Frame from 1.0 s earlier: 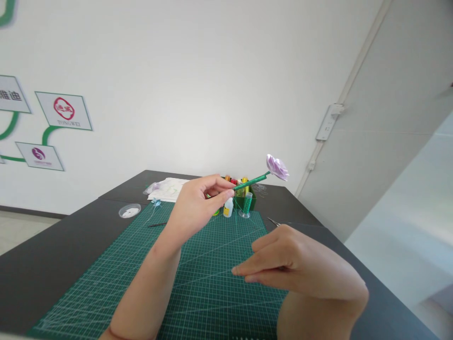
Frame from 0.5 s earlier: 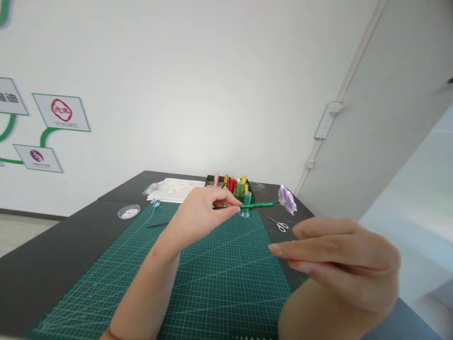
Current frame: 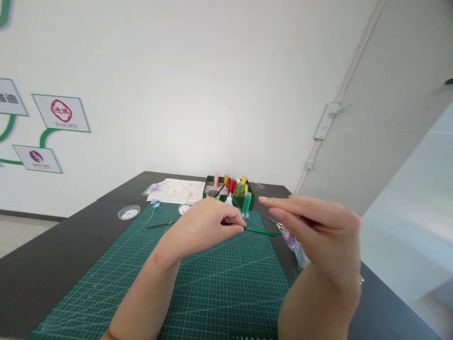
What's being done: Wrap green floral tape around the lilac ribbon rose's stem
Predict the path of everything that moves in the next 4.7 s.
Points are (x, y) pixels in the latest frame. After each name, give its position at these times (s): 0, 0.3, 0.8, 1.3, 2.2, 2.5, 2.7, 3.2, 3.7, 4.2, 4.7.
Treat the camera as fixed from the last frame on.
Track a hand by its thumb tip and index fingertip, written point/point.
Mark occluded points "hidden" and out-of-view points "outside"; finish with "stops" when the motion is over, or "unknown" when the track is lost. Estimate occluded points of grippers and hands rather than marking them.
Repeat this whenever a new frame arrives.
lilac ribbon rose with green stem: (264, 232) (265, 235) (269, 249) (272, 249) (177, 144) (118, 118) (148, 124) (248, 171) (170, 132) (182, 136) (220, 152)
thin green thread: (253, 214) (254, 209) (253, 213) (248, 215) (227, 178) (199, 173) (214, 177) (223, 175) (236, 174) (230, 177) (227, 176)
left hand: (239, 227)/(242, 235) (239, 231)/(242, 239) (239, 240)/(243, 245) (239, 239)/(249, 237) (170, 165)/(164, 159) (137, 142)/(127, 141) (155, 150)/(147, 145) (232, 186)/(234, 182) (169, 156)/(166, 150) (178, 159)/(176, 154) (206, 172)/(208, 165)
right hand: (269, 208)/(260, 202) (268, 194)/(260, 188) (264, 191)/(257, 189) (256, 192)/(249, 190) (279, 189)/(282, 199) (275, 197)/(283, 208) (281, 198)/(289, 207) (225, 196)/(215, 184) (324, 190)/(320, 201) (289, 205)/(284, 201) (256, 194)/(247, 182)

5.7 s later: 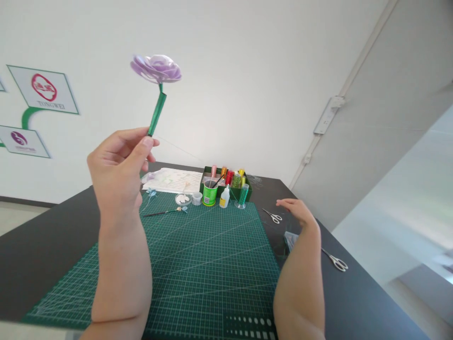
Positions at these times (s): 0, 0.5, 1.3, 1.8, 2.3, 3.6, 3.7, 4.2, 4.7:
lilac ribbon rose with green stem: (158, 110) (130, 105) (247, 155) (216, 136) (195, 126) (168, 116) (166, 116) (167, 116) (222, 139)
thin green thread: (209, 165) (202, 163) (214, 165) (232, 168) (222, 162) (220, 159) (219, 159) (218, 161) (231, 167)
left hand: (154, 137)/(151, 128) (128, 136)/(124, 126) (229, 170)/(234, 165) (203, 155)/(205, 149) (186, 147)/(187, 141) (164, 139)/(162, 131) (162, 138)/(160, 131) (165, 137)/(161, 132) (210, 158)/(211, 152)
right hand: (274, 199)/(278, 206) (284, 197)/(285, 202) (234, 195)/(222, 189) (265, 182)/(260, 185) (268, 181)/(262, 186) (283, 185)/(282, 189) (283, 186)/(282, 189) (282, 186)/(282, 189) (253, 177)/(254, 182)

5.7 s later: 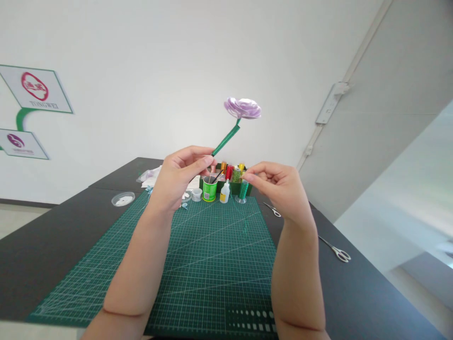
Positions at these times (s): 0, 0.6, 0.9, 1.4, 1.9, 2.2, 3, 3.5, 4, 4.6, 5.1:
lilac ribbon rose with green stem: (228, 137) (200, 120) (204, 121) (171, 102) (183, 112) (211, 128) (224, 131) (189, 110) (164, 99) (238, 144) (243, 148)
thin green thread: (243, 179) (232, 156) (235, 158) (225, 155) (231, 156) (240, 157) (219, 166) (213, 156) (211, 156) (241, 158) (226, 174)
left hand: (216, 159)/(216, 154) (190, 148)/(188, 139) (193, 148)/(191, 141) (172, 134)/(165, 130) (179, 140)/(174, 134) (199, 150)/(198, 144) (211, 154)/(211, 147) (182, 141)/(178, 133) (163, 135)/(156, 128) (221, 163)/(223, 156) (226, 164)/(227, 159)
right hand: (243, 175)/(244, 181) (270, 166)/(271, 170) (278, 170)/(279, 174) (287, 175)/(289, 180) (290, 176)/(291, 178) (284, 167)/(284, 170) (226, 179)/(226, 186) (246, 176)/(245, 179) (267, 182)/(267, 183) (263, 160)/(256, 159) (225, 175)/(219, 171)

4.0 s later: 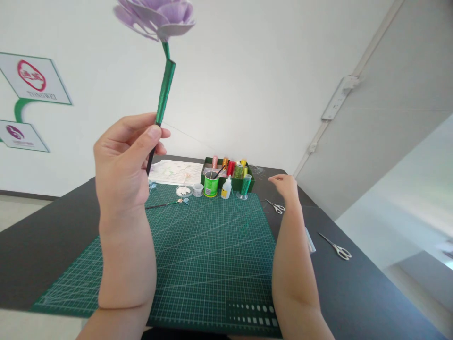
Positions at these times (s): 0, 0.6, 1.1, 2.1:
lilac ribbon rose with green stem: (166, 85) (244, 137) (249, 142) (257, 213)
thin green thread: (212, 151) (245, 153) (230, 169) (258, 182)
left hand: (165, 126)/(157, 118) (225, 158)/(227, 150) (230, 159)/(232, 154) (236, 207)/(240, 213)
right hand: (270, 178)/(270, 180) (268, 156)/(261, 155) (229, 171)/(222, 166) (280, 162)/(275, 158)

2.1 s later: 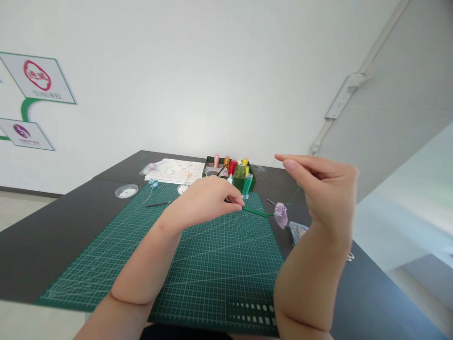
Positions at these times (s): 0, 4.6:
lilac ribbon rose with green stem: (258, 212) (226, 135)
thin green thread: (260, 181) (333, 263)
left hand: (237, 206)/(241, 212) (210, 155)/(213, 146)
right hand: (282, 160)/(277, 157) (341, 222)/(340, 211)

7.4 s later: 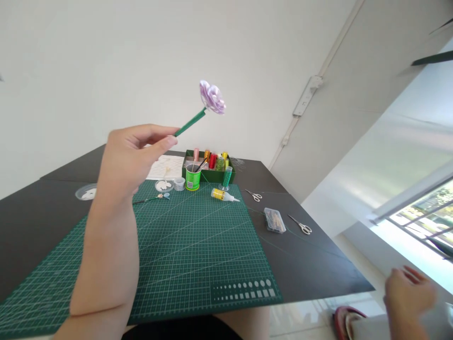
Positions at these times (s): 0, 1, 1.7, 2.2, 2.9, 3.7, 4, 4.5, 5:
lilac ribbon rose with green stem: (193, 122) (214, 136) (244, 189) (240, 194) (242, 195) (236, 174) (226, 147) (228, 158) (226, 150)
thin green thread: (277, 225) (234, 195) (237, 200) (236, 203) (250, 200) hidden hidden hidden hidden
white glue bottle with yellow label: (222, 195) (222, 195) (222, 195) (222, 195) (221, 195) (220, 195) (216, 192) (210, 180) (208, 179)
left hand: (177, 140)/(178, 128) (194, 151)/(200, 144) (235, 194)/(237, 192) (234, 200)/(235, 196) (235, 201)/(236, 198) (229, 181)/(229, 178) (214, 158)/(215, 153) (207, 165)/(208, 163) (205, 160)/(210, 157)

